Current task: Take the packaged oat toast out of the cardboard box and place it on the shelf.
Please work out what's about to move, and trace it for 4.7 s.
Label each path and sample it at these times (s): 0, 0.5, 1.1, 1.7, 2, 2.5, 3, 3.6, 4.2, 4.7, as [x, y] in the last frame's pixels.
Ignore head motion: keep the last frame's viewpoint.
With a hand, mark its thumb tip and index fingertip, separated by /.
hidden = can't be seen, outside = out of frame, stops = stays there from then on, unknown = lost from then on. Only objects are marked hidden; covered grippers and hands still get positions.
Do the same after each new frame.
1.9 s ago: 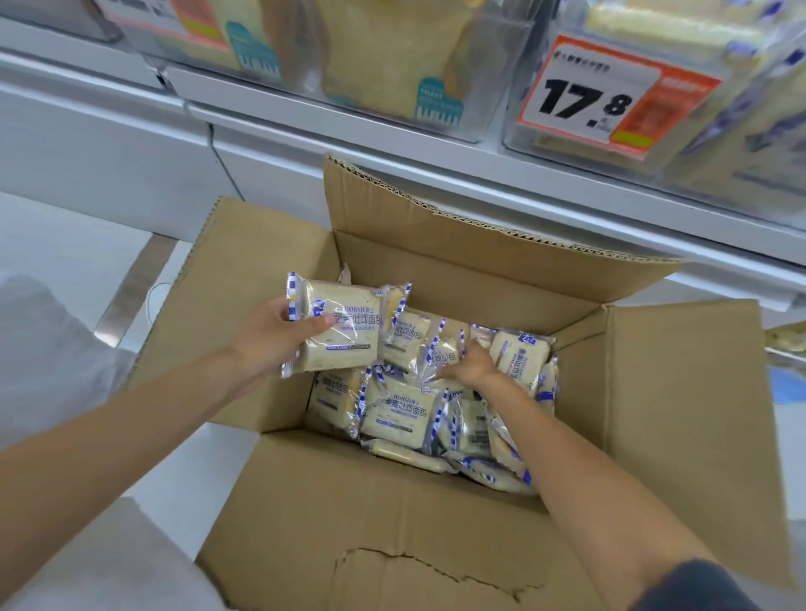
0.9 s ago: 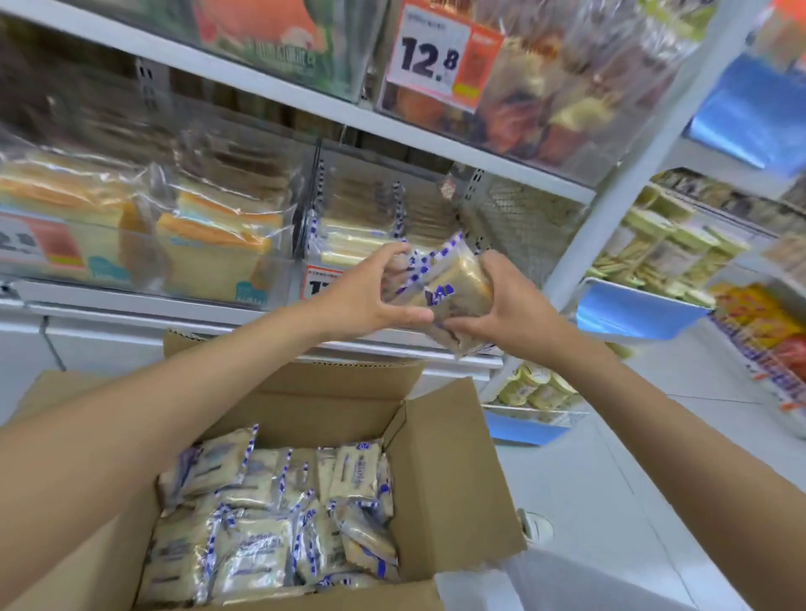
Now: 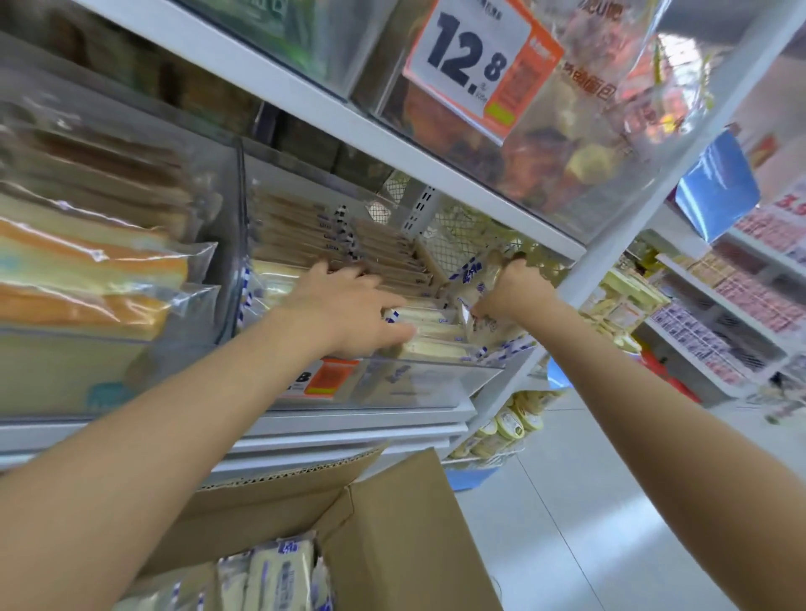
oat toast packet: [484, 300] [489, 318] [482, 328] [475, 337] stops
oat toast packet: [282, 577] [282, 577] [282, 577] [282, 577] [282, 577] [254, 607] outside outside outside [93, 586]
left hand: [418, 325]/[411, 293] [420, 326]/[411, 292] [417, 329]/[409, 292] [325, 395]/[299, 405] outside outside outside outside outside [201, 569]/[176, 563]
right hand: [475, 307]/[518, 270] [477, 286]/[489, 291] [426, 300]/[439, 276] [377, 394]/[377, 391] outside [275, 586]/[276, 601] outside outside [239, 598]/[228, 591] outside/[223, 559]

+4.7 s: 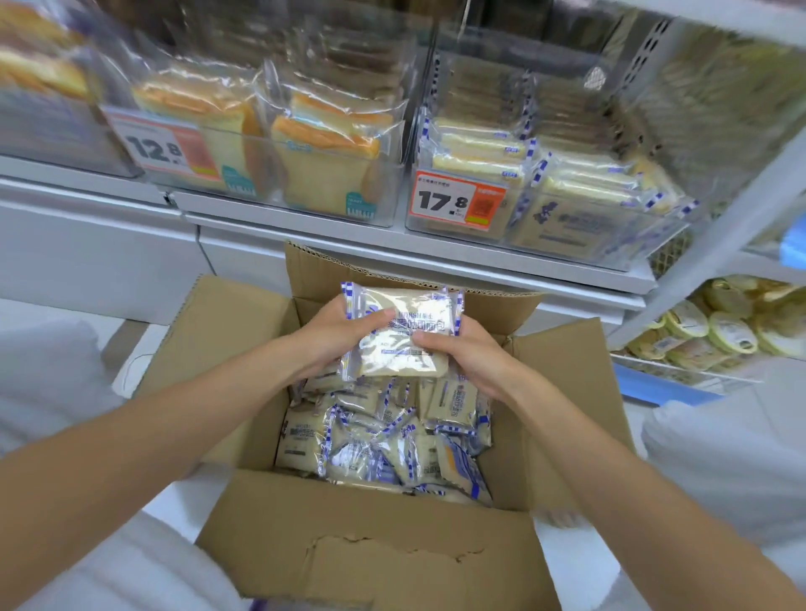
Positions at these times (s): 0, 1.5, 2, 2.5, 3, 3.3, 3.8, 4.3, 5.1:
oat toast packet: [403, 333] [487, 42] [480, 38] [483, 39] [490, 35] stops
oat toast packet: [336, 366] [336, 366] [336, 366] [336, 366] [336, 366] [336, 366] [336, 367] [326, 354] [333, 327]
oat toast packet: hidden hidden hidden hidden [365, 390] [365, 390] [365, 390] [365, 390] [392, 342]
left hand: [396, 310]/[385, 311] [441, 77]/[434, 64] [441, 77]/[433, 58] [443, 76]/[432, 59] [443, 91]/[417, 82] [387, 281]/[368, 279] [283, 370]/[275, 372] [329, 357]/[328, 355] [352, 324]/[346, 327]
right hand: [405, 343]/[410, 322] [478, 61]/[550, 8] [465, 73]/[484, 3] [466, 76]/[492, 9] [475, 104]/[471, 97] [439, 283]/[427, 282] [341, 365]/[352, 368] [388, 363]/[384, 353] [411, 350]/[407, 337]

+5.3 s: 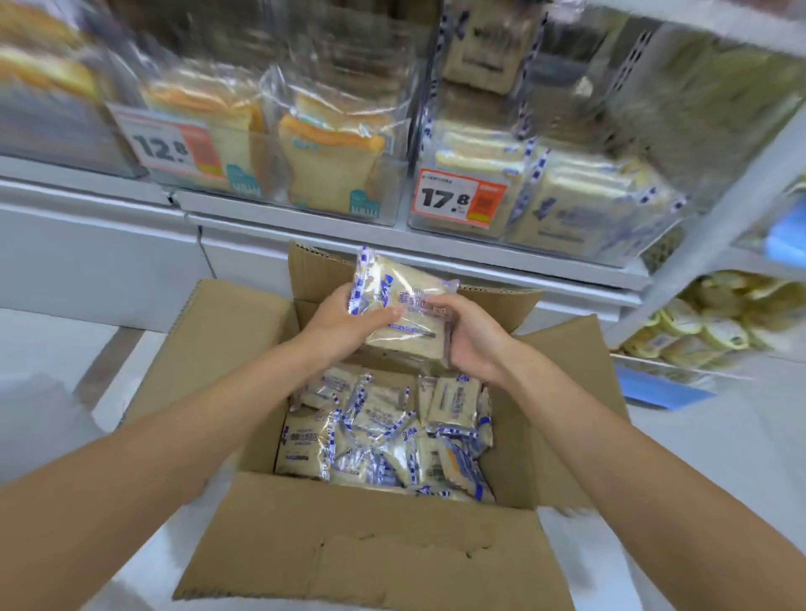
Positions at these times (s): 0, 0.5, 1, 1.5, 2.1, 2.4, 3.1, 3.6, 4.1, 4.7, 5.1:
oat toast packet: [361, 290] [427, 82] hidden hidden hidden hidden hidden hidden hidden hidden hidden
oat toast packet: [407, 312] [493, 110] [497, 55] [488, 59] [487, 56] [493, 43] [493, 43] [493, 43] [493, 43] [493, 43] hidden
oat toast packet: [307, 445] [307, 445] [307, 445] [307, 445] [307, 445] [307, 445] [323, 404] [264, 373] [310, 341] [445, 71] hidden
oat toast packet: hidden hidden hidden hidden hidden hidden [318, 450] [320, 437] [389, 339] [511, 105] [501, 66]
left hand: [401, 314]/[384, 301] [485, 112]/[435, 112] [501, 58]/[465, 52] [459, 66]/[445, 30] [447, 78]/[429, 76] [406, 220]/[395, 219] [290, 360]/[279, 351] [262, 363]/[249, 361] [320, 315]/[312, 320] [503, 94]/[456, 86] [501, 75]/[463, 37]
right hand: [421, 305]/[409, 304] [498, 116]/[489, 110] [492, 46]/[523, 46] [489, 75]/[566, 12] [494, 105]/[507, 60] [445, 233]/[444, 221] [347, 383]/[346, 386] [328, 419]/[347, 415] [419, 345]/[409, 329] [515, 134]/[525, 111] [505, 73]/[534, 70]

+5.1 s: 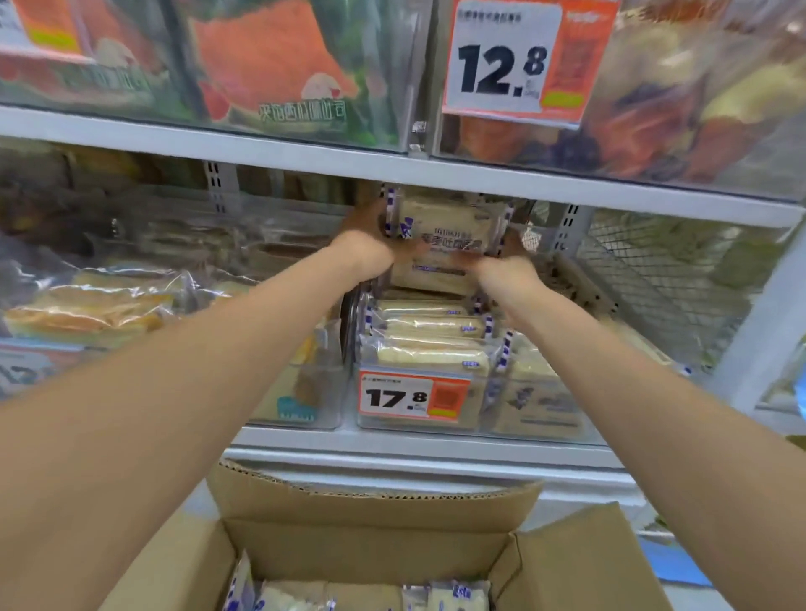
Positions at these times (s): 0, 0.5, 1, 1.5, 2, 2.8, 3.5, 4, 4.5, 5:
oat toast packet: hidden hidden outside outside outside outside outside outside [332, 515] hidden
oat toast packet: outside outside outside outside outside outside outside outside [439, 490] [452, 263]
left hand: [444, 250]/[401, 214] [406, 243]/[378, 232] [368, 337]/[351, 333] outside outside outside outside outside [404, 438]/[383, 429] [426, 258]/[396, 253]
right hand: [449, 246]/[480, 237] [450, 246]/[473, 199] [440, 343]/[435, 327] outside outside outside outside outside [447, 483]/[442, 446] [461, 269]/[501, 254]

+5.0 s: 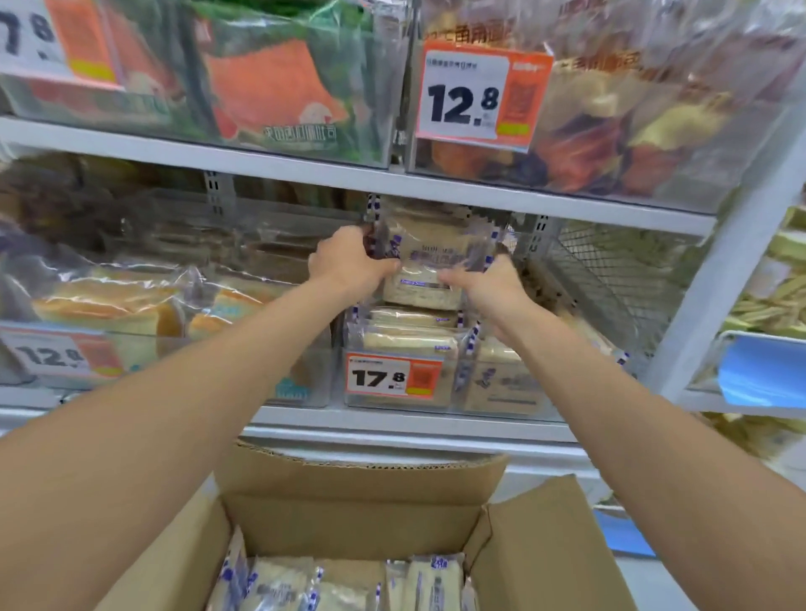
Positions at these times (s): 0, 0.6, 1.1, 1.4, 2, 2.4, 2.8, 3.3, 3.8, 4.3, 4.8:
oat toast packet: outside outside outside outside outside [294, 591] [253, 587] [269, 572] [330, 418] hidden hidden
oat toast packet: hidden hidden hidden hidden hidden outside outside [353, 593] [401, 452] [427, 284] [416, 277]
left hand: [406, 258]/[381, 253] [391, 260]/[373, 241] [369, 347]/[362, 334] [271, 535]/[261, 523] outside/[249, 607] outside/[270, 604] outside/[229, 590] [252, 601]/[257, 573] [387, 471]/[358, 427] [410, 285]/[361, 265] [411, 308]/[355, 222]
right hand: [437, 268]/[473, 255] [437, 266]/[477, 254] [421, 351]/[411, 333] [383, 550]/[371, 536] outside [356, 602]/[355, 561] outside/[349, 571] [378, 606]/[375, 580] [406, 460]/[442, 413] [436, 286]/[480, 254] [424, 294]/[495, 220]

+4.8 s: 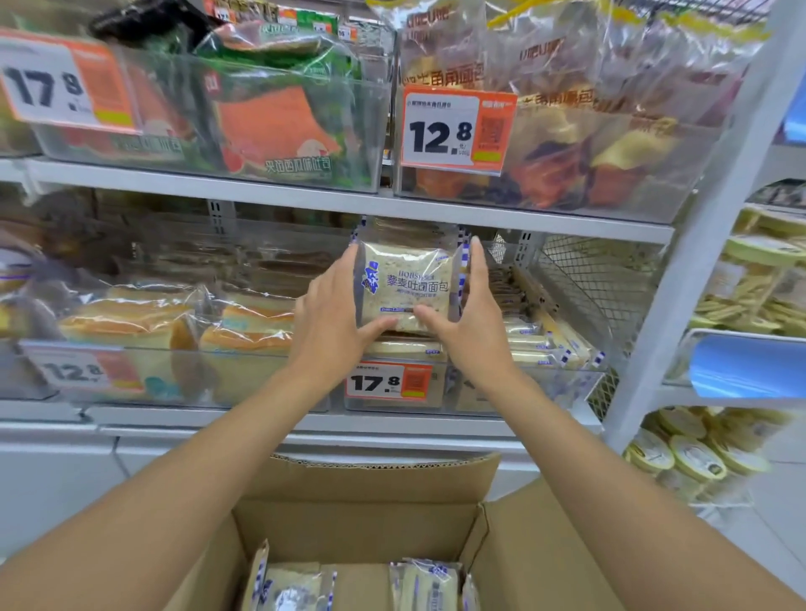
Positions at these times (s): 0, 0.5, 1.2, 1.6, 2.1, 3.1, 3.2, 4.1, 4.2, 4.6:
oat toast packet: outside outside outside outside outside outside outside outside outside [341, 551]
oat toast packet: hidden [280, 597] [280, 597] [280, 597] [280, 597] [280, 597] [280, 597] outside outside [292, 524]
left hand: [402, 317]/[350, 241] [395, 325]/[374, 252] [338, 551]/[323, 532] outside [293, 604]/outside outside/[278, 596] outside outside outside [336, 549]/[331, 550]
right hand: [414, 304]/[475, 236] [415, 314]/[438, 260] [411, 550]/[406, 527] outside outside outside outside outside outside [352, 557]/[360, 531]

